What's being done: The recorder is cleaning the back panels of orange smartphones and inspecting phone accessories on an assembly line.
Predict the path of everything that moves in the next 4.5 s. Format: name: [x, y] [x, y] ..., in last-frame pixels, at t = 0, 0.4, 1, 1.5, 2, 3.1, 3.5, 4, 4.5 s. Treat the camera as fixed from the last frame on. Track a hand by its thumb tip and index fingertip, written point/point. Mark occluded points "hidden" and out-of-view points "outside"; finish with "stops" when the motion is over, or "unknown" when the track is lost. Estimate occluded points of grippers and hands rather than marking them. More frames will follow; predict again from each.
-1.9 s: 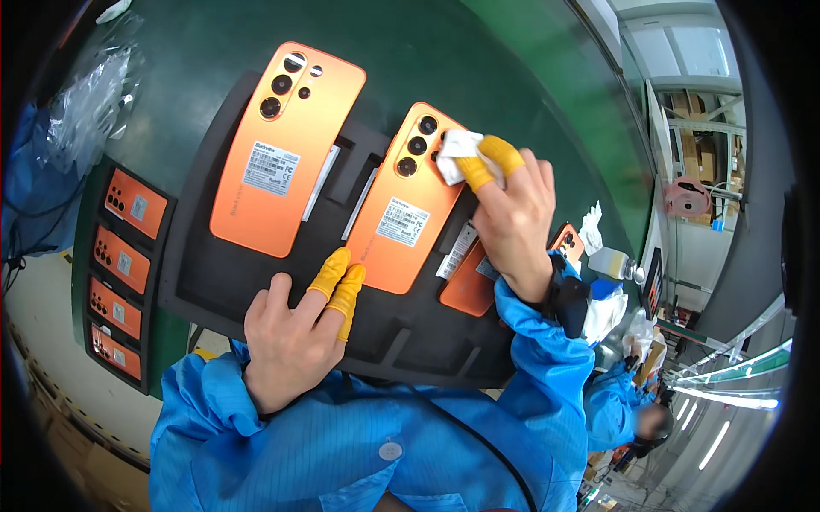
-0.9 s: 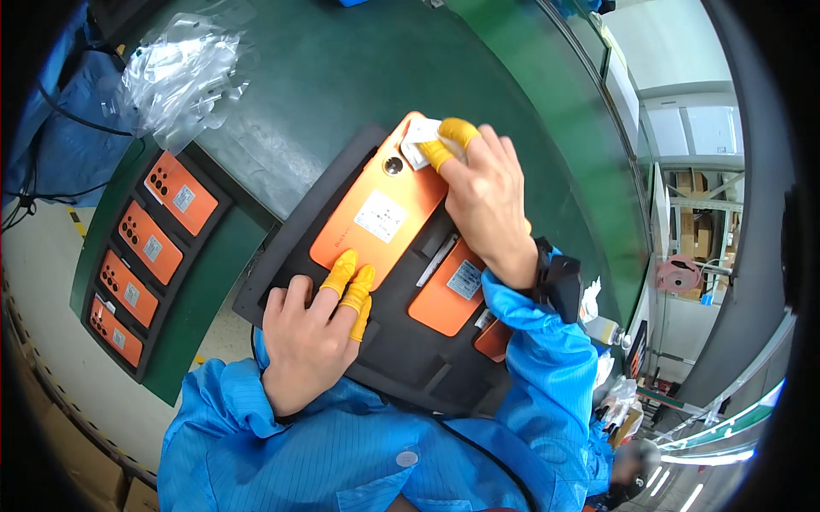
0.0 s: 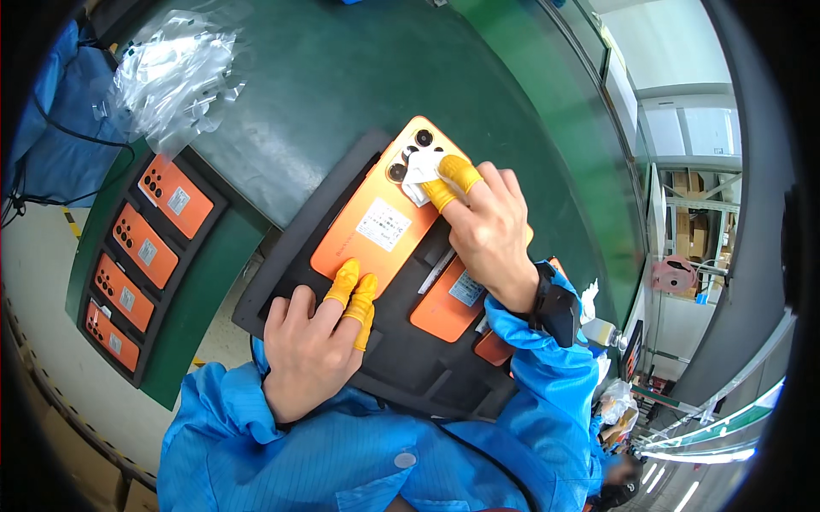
black foam tray of orange phones: [391, 305] [391, 305] [391, 305] [391, 305] [391, 305] [427, 310] [452, 325] [556, 235] [591, 142]
crumpled white wipe: [422, 174] [422, 171] [393, 177] [436, 190] [440, 154] [614, 281] [596, 328] [576, 326] [571, 327]
left hand: [356, 318]/[350, 303] [353, 320]/[351, 302] [352, 318]/[347, 310] [351, 321]/[349, 306] [344, 320]/[350, 294] [348, 393]/[355, 365] [343, 380]/[343, 337] [438, 232]/[457, 198] [538, 126]/[541, 98]
right hand: [440, 211]/[437, 193] [442, 210]/[438, 193] [416, 224]/[408, 205] [452, 222]/[450, 206] [461, 194]/[459, 182] [609, 303]/[615, 283] [585, 341]/[598, 327] [566, 334]/[582, 322] [563, 333]/[576, 321]

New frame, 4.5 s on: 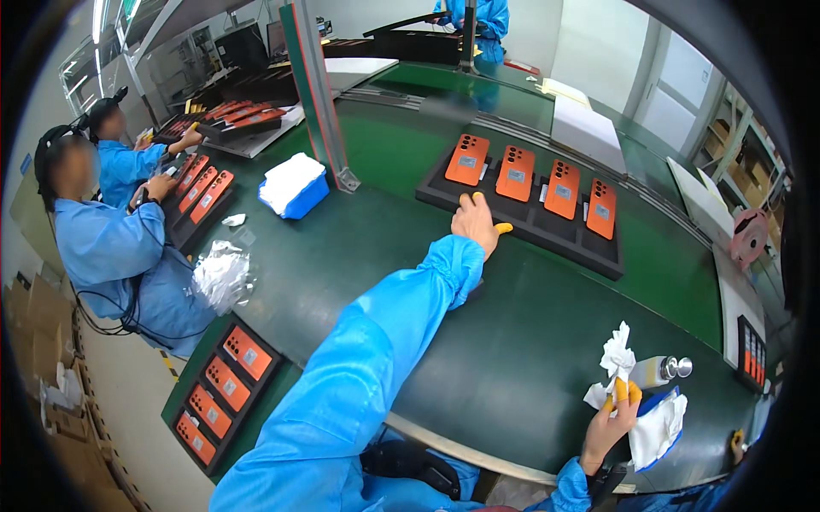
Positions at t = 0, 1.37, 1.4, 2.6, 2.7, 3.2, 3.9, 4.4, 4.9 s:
black foam tray of orange phones: [528, 205] [556, 216] stops
black foam tray of orange phones: [220, 394] [232, 396] [230, 395] [257, 428] [252, 425] [222, 423] [178, 364] [421, 358] [430, 366]
orange smartphone: [247, 353] [256, 353] [254, 353] [281, 385] [278, 382] [253, 383] [247, 357] [520, 409] [538, 418]
orange smartphone: [227, 384] [237, 384] [236, 384] [263, 417] [258, 414] [226, 412] [186, 368] [440, 369] [458, 378]
crumpled white wipe: [618, 388] [629, 373] [628, 372] [604, 380] [603, 381] [600, 382] [597, 380] [611, 381] [632, 389]
left hand: [494, 226]/[478, 202] [235, 416]/[247, 419] [235, 416]/[246, 417] [261, 461]/[261, 454] [256, 459]/[258, 451] [218, 455]/[219, 448] [160, 430]/[162, 414] [353, 385]/[371, 385] [371, 440]/[368, 431]
right hand: [612, 399]/[620, 378] [627, 382]/[633, 366] [626, 381]/[632, 365] [609, 386]/[612, 367] [608, 389]/[612, 368] [605, 395]/[608, 372] [597, 397]/[600, 374] [605, 396]/[614, 376] [618, 395]/[641, 382]

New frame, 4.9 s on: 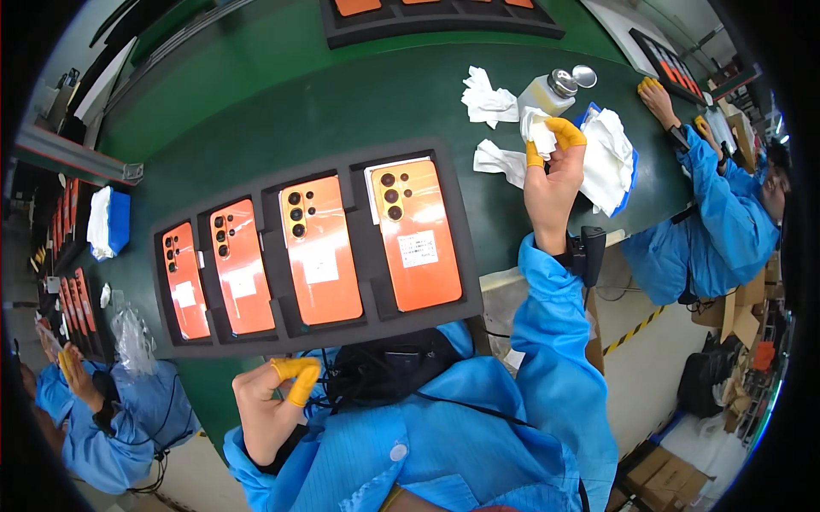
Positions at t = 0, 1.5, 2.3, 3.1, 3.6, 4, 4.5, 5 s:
crumpled white wipe: [538, 131] [518, 162] [543, 208] [540, 199] [464, 288] [435, 302] [441, 292] [496, 258]
folded white wipe: [498, 161] [498, 161] [439, 286] [479, 178] stops
left hand: [307, 370]/[300, 362] [418, 296]/[374, 264] [394, 256]/[400, 249] [416, 295]/[416, 273] [433, 286]/[444, 269] [421, 288]/[409, 269] [413, 288]/[396, 257] [417, 285]/[371, 251]
right hand: [525, 144]/[543, 119] [521, 179]/[520, 161] [457, 296]/[435, 257] [556, 204]/[564, 191] [472, 291]/[473, 257] [457, 321]/[438, 251] [451, 299]/[447, 290] [484, 230]/[476, 227]

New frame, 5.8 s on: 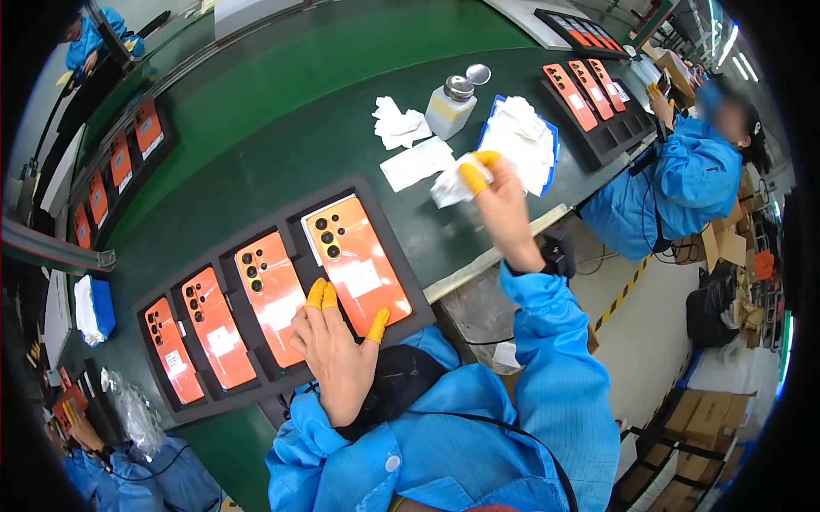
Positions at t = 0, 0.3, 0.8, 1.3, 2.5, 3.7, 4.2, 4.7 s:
orange smartphone: [359, 265] [358, 262] [308, 219] [347, 223] [356, 210] [256, 173] [251, 191] [284, 211]
crumpled white wipe: [455, 183] [491, 91] [455, 85] [381, 218] [355, 265] [242, 115] [238, 145] [216, 127]
left hand: [374, 317]/[328, 292] [374, 312]/[331, 277] [307, 289]/[295, 283] [358, 284]/[344, 290] [360, 298]/[350, 291] [238, 207]/[224, 192] [248, 221]/[232, 200] [250, 219]/[277, 198]
right hand: [462, 170]/[463, 161] [495, 100]/[495, 88] [454, 107]/[453, 98] [409, 230]/[383, 222] [390, 285]/[364, 283] [297, 165]/[251, 125] [307, 181]/[255, 135] [291, 160]/[234, 139]

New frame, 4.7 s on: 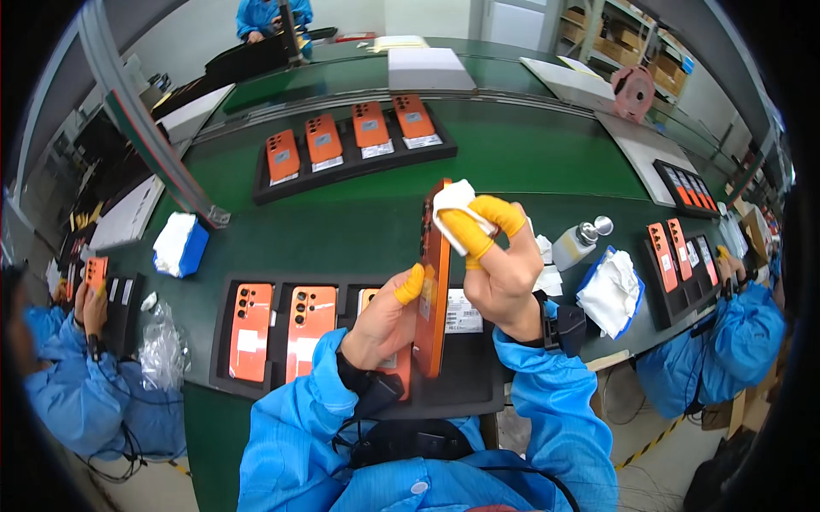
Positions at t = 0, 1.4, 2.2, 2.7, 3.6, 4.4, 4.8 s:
orange smartphone: [434, 279] [391, 249] [411, 267] [462, 299] stops
orange smartphone: [388, 358] [388, 358] [388, 358] [388, 358] [391, 341] [369, 316] [379, 317]
crumpled white wipe: [455, 205] [405, 247] [481, 176] [509, 172] [604, 226] [506, 224] [401, 301]
left hand: [408, 272]/[435, 267] [369, 257]/[390, 248] [412, 265]/[410, 265] [477, 331]/[452, 312] [389, 386]/[359, 362] [338, 351]/[303, 322] [377, 362]/[364, 347]
right hand: [472, 248]/[450, 215] [418, 290]/[407, 266] [493, 212]/[480, 184] [521, 196]/[512, 165] [604, 248]/[603, 233] [514, 247]/[515, 235] [421, 329]/[402, 313]

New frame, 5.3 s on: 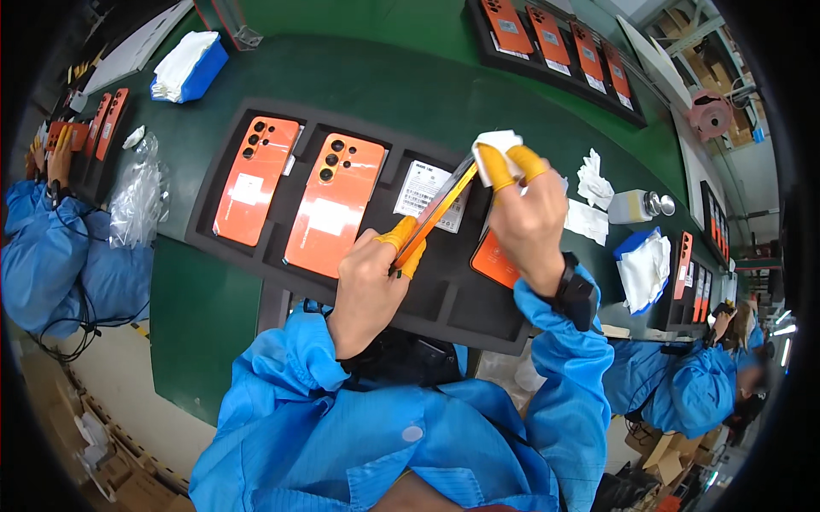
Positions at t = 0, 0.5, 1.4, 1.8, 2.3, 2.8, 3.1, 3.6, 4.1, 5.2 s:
orange smartphone: [436, 211] [441, 197] [489, 127] [478, 110] [505, 186] [450, 111] [421, 81] [437, 113] [438, 100] [460, 172]
crumpled white wipe: [496, 151] [472, 161] [530, 100] [557, 106] [553, 105] [459, 123] [435, 156] [476, 98] [415, 146] [529, 73]
left hand: [417, 250]/[409, 232] [404, 248]/[394, 241] [446, 150]/[456, 128] [424, 127]/[429, 99] [460, 160]/[486, 161] [414, 109]/[451, 113] [388, 93]/[432, 101] [397, 117]/[431, 111] [384, 111]/[427, 111] [467, 190]/[428, 166]
right hand: [492, 196]/[490, 183] [468, 212]/[461, 192] [523, 165]/[537, 125] [539, 166]/[563, 115] [552, 156]/[564, 99] [464, 177]/[448, 137] [450, 214]/[431, 185] [473, 153]/[471, 109] [430, 205]/[418, 165] [530, 117]/[531, 74]

